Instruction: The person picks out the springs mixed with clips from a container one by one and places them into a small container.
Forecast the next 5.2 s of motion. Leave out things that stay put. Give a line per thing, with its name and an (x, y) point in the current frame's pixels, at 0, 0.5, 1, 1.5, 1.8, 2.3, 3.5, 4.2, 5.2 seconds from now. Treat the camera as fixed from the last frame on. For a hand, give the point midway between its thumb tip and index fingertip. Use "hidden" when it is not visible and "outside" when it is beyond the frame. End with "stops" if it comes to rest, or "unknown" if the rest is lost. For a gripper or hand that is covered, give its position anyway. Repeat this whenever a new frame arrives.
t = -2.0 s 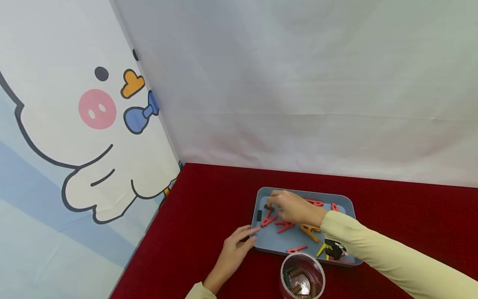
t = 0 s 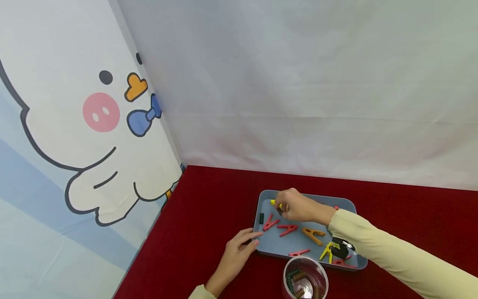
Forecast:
brown coil spring: (280, 209) (287, 213) (291, 217) (298, 222) (300, 227) (308, 237) (317, 262) (320, 273) hidden
right hand: (272, 207) (279, 210) (283, 213) (290, 217) (292, 223) (298, 232) (308, 257) (309, 268) (308, 267)

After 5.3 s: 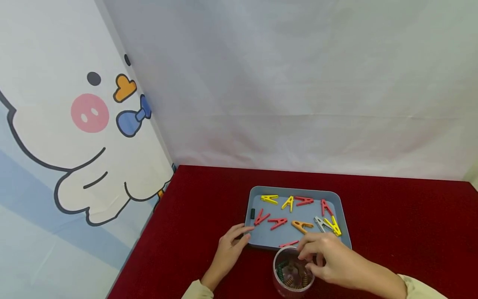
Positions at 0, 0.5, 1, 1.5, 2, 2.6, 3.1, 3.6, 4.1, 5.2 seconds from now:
dark green coil spring: (252, 213) (252, 213) (252, 213) (252, 213) (252, 213) (252, 213) (252, 213) (252, 213) (253, 213) (263, 206)
right hand: (295, 257) (288, 239) (279, 228) (271, 224) (262, 219) (258, 211) (254, 208) (247, 209) (247, 210) (257, 204)

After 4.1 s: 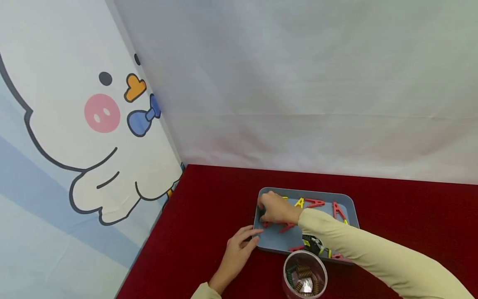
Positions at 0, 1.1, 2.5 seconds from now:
dark green coil spring: (262, 213) (273, 207) hidden
right hand: (257, 210) (267, 205) unknown

